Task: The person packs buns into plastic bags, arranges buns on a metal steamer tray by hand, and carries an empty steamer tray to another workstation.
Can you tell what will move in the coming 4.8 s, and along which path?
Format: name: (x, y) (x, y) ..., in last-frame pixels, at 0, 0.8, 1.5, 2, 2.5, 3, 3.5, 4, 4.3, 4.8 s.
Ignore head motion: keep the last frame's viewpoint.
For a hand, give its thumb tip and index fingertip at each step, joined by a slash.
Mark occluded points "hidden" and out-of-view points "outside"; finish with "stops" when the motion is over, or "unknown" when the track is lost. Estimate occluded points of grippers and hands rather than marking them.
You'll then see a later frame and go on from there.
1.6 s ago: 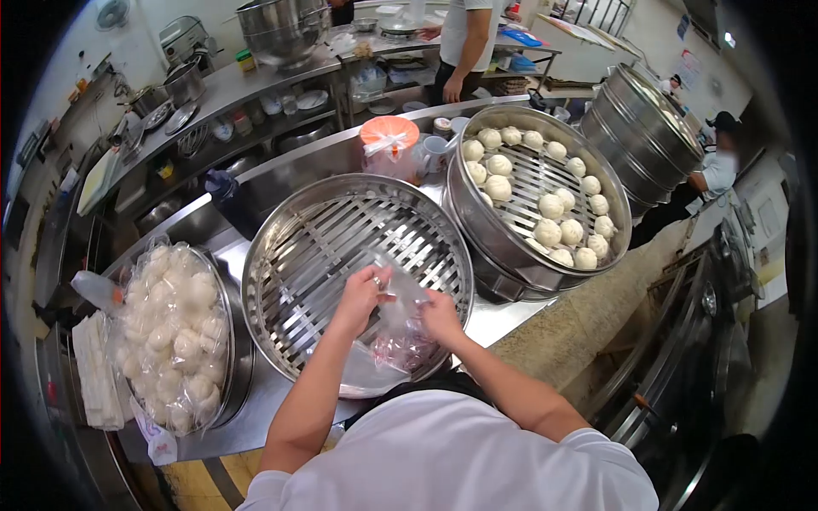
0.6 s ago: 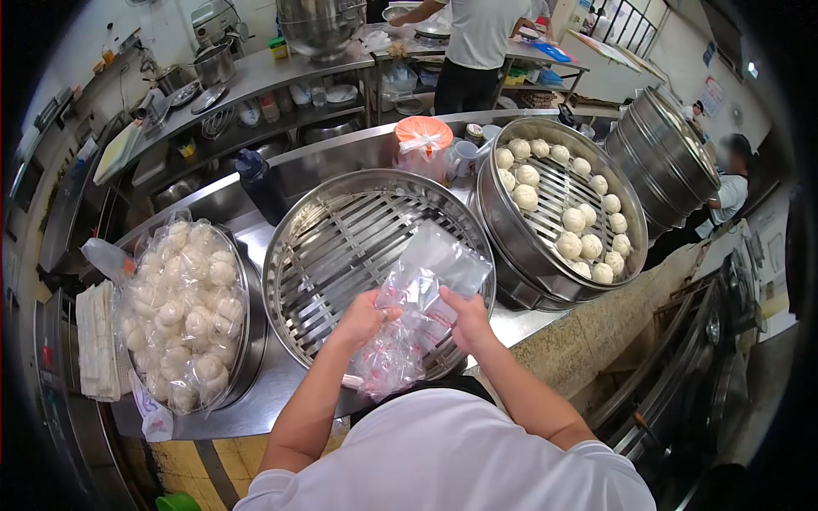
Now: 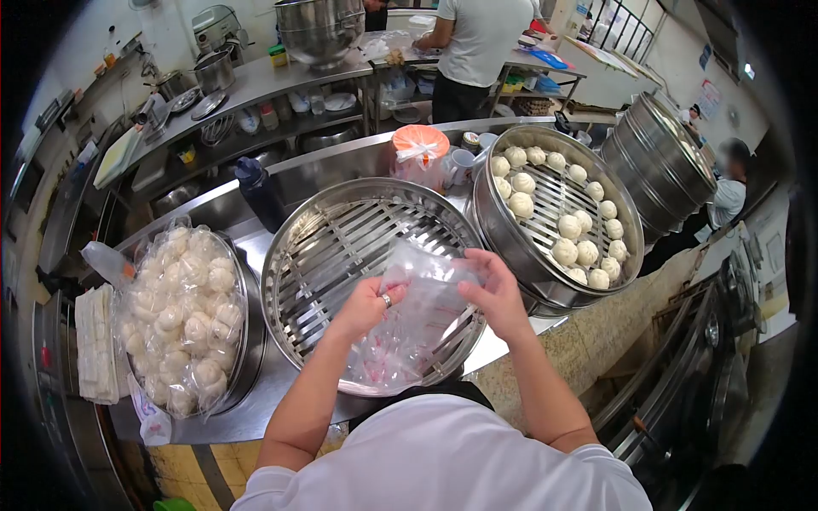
clear plastic wrapper with red print: (394, 342) (408, 312) (416, 287) (429, 289) stops
stack of clear plastic bags: (424, 278) (383, 358) (379, 372) (374, 349) (403, 322) (397, 325) (403, 324) (494, 319) (509, 337) (448, 333)
left hand: (404, 291)/(410, 287) (417, 286)/(418, 265) (364, 355)/(371, 342) (383, 326)/(380, 325) (380, 314)/(382, 313) (373, 323)/(373, 313) (403, 326)/(401, 312) (454, 287)/(445, 287) (458, 293)/(444, 288) (433, 302)/(432, 301)
right hand: (460, 280)/(464, 254) (428, 308)/(432, 299) (447, 281)/(449, 274) (397, 349)/(397, 323) (421, 296)/(404, 306) (420, 328)/(416, 315) (407, 326)/(400, 321) (496, 320)/(500, 306) (515, 332)/(520, 316) (484, 322)/(478, 319)

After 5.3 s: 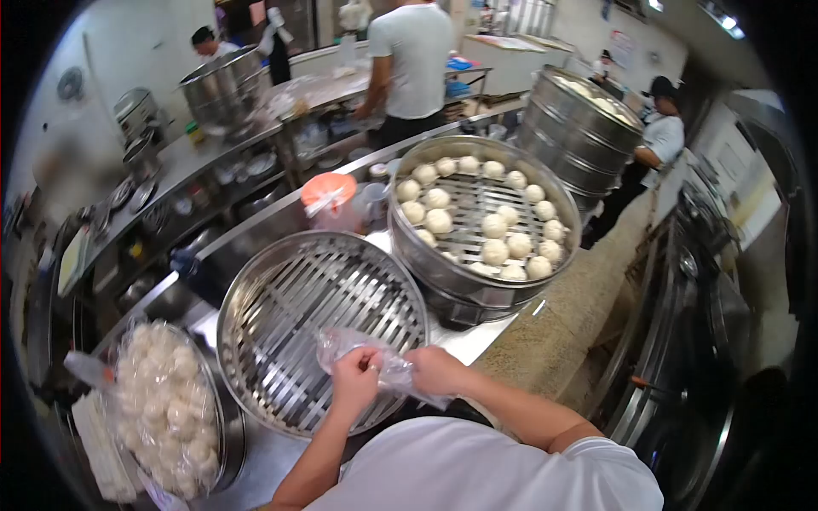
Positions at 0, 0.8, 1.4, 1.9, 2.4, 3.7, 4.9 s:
stack of clear plastic bags: (399, 373) (411, 376) (343, 343) stops
left hand: (379, 356)/(380, 355) (426, 384)/(427, 384) (324, 332)/(328, 336) (436, 332)/(428, 321) (540, 290)/(539, 291) (543, 249)/(535, 244) (544, 251)/(537, 246)
right hand: (416, 374)/(409, 370) (438, 395)/(457, 362) (445, 371)/(455, 337) (553, 341)/(563, 310) (588, 304)/(588, 285) (544, 253)/(542, 246) (545, 250)/(547, 248)

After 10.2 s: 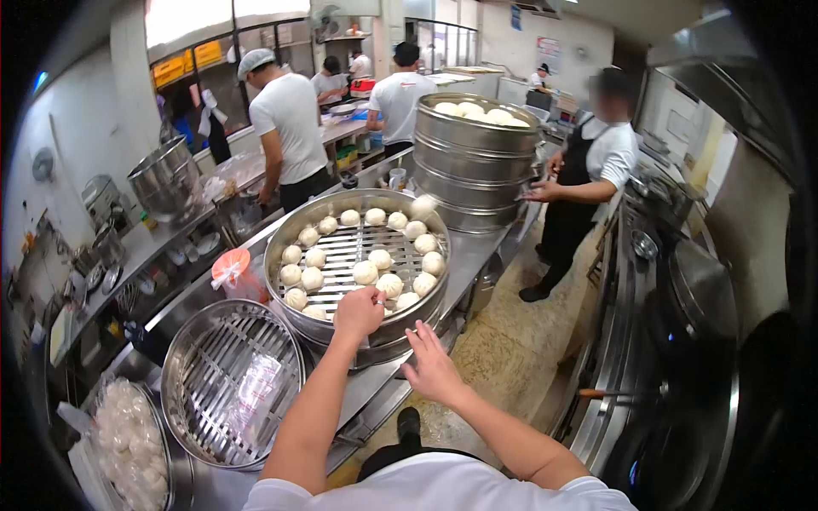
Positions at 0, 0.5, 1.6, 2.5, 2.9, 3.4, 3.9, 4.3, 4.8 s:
left hand: (383, 295)/(377, 299) (385, 300)/(378, 300) (382, 293)/(377, 292) (365, 281)/(356, 283) (376, 272)/(370, 274) (414, 225)/(404, 211) (422, 235)/(415, 219) (433, 254)/(431, 240) (436, 272)/(428, 273)
right hand: (404, 365)/(410, 329) (447, 378)/(491, 337) (391, 242)/(393, 242) (368, 199)/(368, 192) (366, 223)/(371, 214) stops

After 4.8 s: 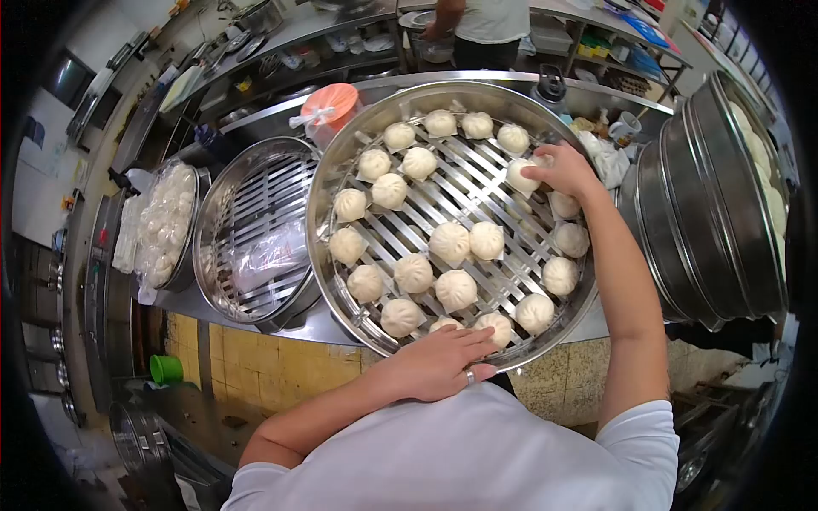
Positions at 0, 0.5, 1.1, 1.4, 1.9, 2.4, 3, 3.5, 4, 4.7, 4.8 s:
left hand: (487, 373)/(492, 348) (426, 325)/(410, 288) (347, 247)/(347, 223) (396, 191)/(375, 154) (418, 165)/(396, 129) (416, 166)/(395, 145) (430, 148)/(432, 109) (465, 163)/(481, 113) (464, 166)/(480, 113) (483, 210)/(483, 166) (478, 258)/(488, 221)

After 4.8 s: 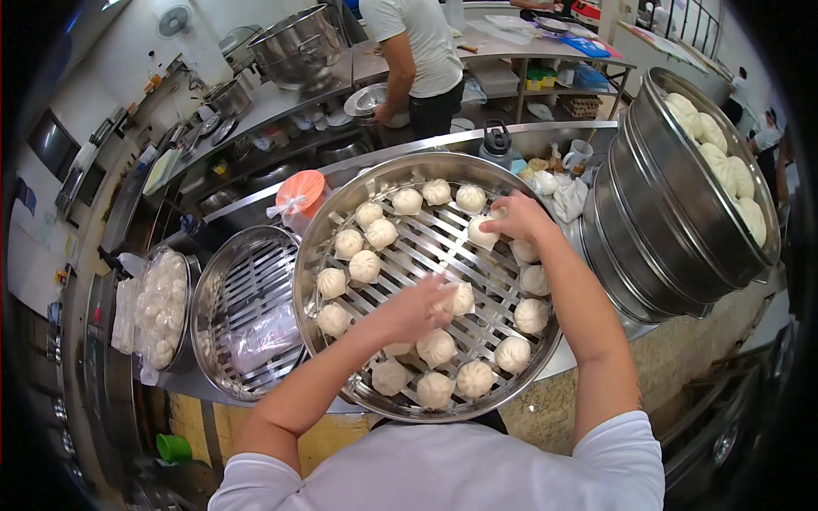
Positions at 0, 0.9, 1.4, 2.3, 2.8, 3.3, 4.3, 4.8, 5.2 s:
metal steamer tray partly filled with small buns: (428, 289) (426, 289) (421, 302) outside hidden hidden (753, 204) (790, 259) hidden
left hand: (449, 317)/(453, 283) (321, 348)/(320, 341) (256, 284)/(279, 304) (682, 506)/outside (762, 386)/(764, 376) (737, 348)/(743, 331) (729, 314)/(728, 306) (692, 343)/(688, 345) (581, 407)/(581, 403)
right hand: (484, 232)/(496, 210) (423, 430)/(451, 421) (467, 399)/(473, 427) unknown

